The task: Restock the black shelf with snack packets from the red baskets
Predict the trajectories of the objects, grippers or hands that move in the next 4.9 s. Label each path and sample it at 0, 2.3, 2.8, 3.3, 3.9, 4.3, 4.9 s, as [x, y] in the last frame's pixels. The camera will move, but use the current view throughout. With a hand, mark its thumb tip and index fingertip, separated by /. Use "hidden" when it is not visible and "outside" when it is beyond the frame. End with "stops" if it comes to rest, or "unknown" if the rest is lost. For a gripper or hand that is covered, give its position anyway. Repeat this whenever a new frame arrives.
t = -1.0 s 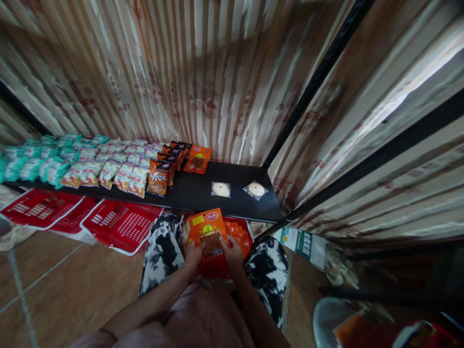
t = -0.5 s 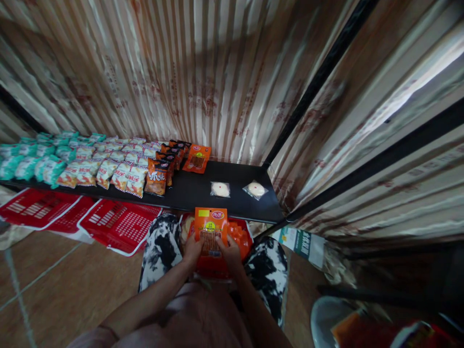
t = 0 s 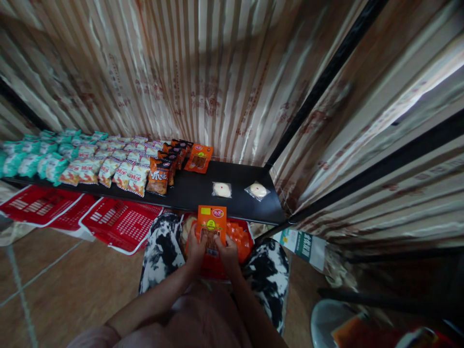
orange snack stick packet: [211, 230] [207, 232] [208, 227] [208, 215] [210, 197] [207, 184] [202, 172]
left hand: [203, 235]/[197, 223] [200, 231]/[206, 233] [203, 223]/[207, 226] [206, 209]/[207, 207] [211, 187]/[214, 182] [205, 174]/[207, 171] [194, 167]/[194, 165]

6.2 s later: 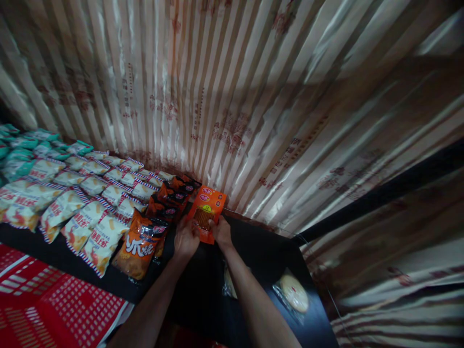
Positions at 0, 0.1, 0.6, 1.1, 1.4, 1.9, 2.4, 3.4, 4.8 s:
left hand: [194, 228]/[196, 223] [194, 228]/[196, 223] [204, 234]/[206, 225] stops
right hand: [212, 221]/[213, 219] [212, 221]/[213, 219] [211, 222]/[212, 219] [212, 222]/[216, 217] [212, 224]/[220, 215] [212, 224]/[219, 217] [212, 224]/[218, 218] [220, 216]/[223, 211] [220, 208]/[219, 210]

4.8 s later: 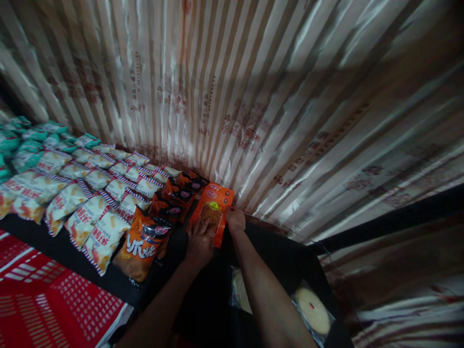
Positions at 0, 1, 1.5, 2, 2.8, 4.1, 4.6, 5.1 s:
left hand: [211, 237]/[216, 228] [213, 237]/[217, 230] [218, 260]/[227, 245] outside outside outside outside outside
right hand: [229, 208]/[227, 210] [231, 214]/[231, 211] [230, 244]/[224, 236] outside/[203, 330] outside unknown

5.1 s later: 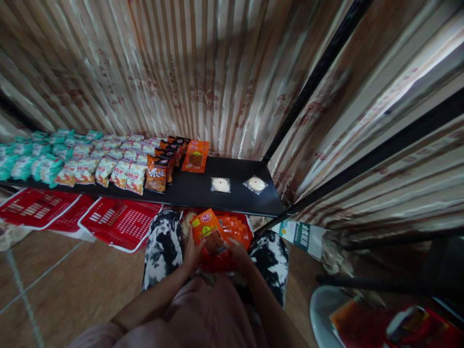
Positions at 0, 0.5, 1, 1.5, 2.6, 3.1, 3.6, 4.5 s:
orange snack stick packet: [210, 236] [209, 233] [209, 227] [213, 223] [196, 226] [200, 229] [204, 231] [200, 217]
left hand: [203, 239]/[191, 224] [197, 234]/[191, 219] [197, 226]/[193, 212] [204, 224]/[203, 216] unknown
right hand: [223, 241]/[220, 240] [221, 244]/[217, 241] [222, 239]/[217, 235] [223, 234]/[219, 230] [204, 246]/[196, 241] [213, 229]/[212, 224] [213, 226]/[212, 224] [210, 219]/[210, 225]

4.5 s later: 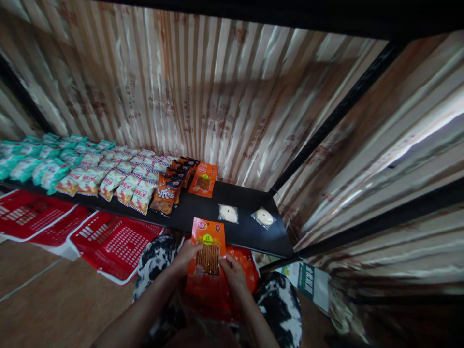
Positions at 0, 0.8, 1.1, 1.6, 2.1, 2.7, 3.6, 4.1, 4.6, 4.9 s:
orange snack stick packet: [207, 251] [212, 223] [213, 206] [209, 193] [206, 189] [205, 188] stops
left hand: [207, 246]/[209, 241] [210, 211]/[208, 207] [209, 198]/[209, 193] [198, 185]/[198, 185] [198, 188]/[196, 186] [198, 191]/[199, 188] [206, 195]/[207, 190] stops
right hand: [219, 255]/[218, 262] [222, 219]/[222, 224] [220, 204]/[222, 209] [216, 192]/[216, 194] [213, 188]/[212, 189] [213, 188]/[212, 189] [213, 189]/[214, 189] [212, 188]/[215, 183] [211, 188]/[213, 184] [211, 186]/[211, 181]

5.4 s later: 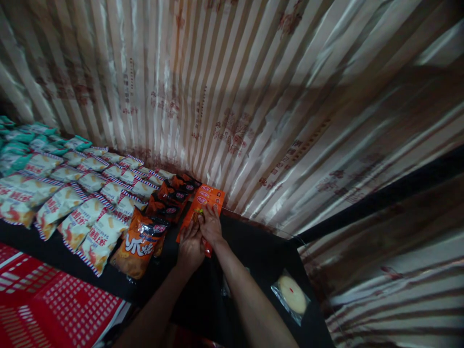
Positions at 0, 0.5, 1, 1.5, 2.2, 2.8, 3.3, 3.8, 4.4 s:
left hand: [200, 241]/[205, 227] [199, 240]/[206, 228] [200, 241]/[205, 230] [199, 240]/[204, 228] [201, 238]/[206, 230] [207, 281]/[217, 276] outside unknown
right hand: [201, 216]/[203, 206] [202, 217]/[203, 208] [201, 216]/[202, 209] [207, 220]/[205, 214] [208, 232]/[202, 224] [217, 281]/[208, 264] outside/[205, 337] outside outside

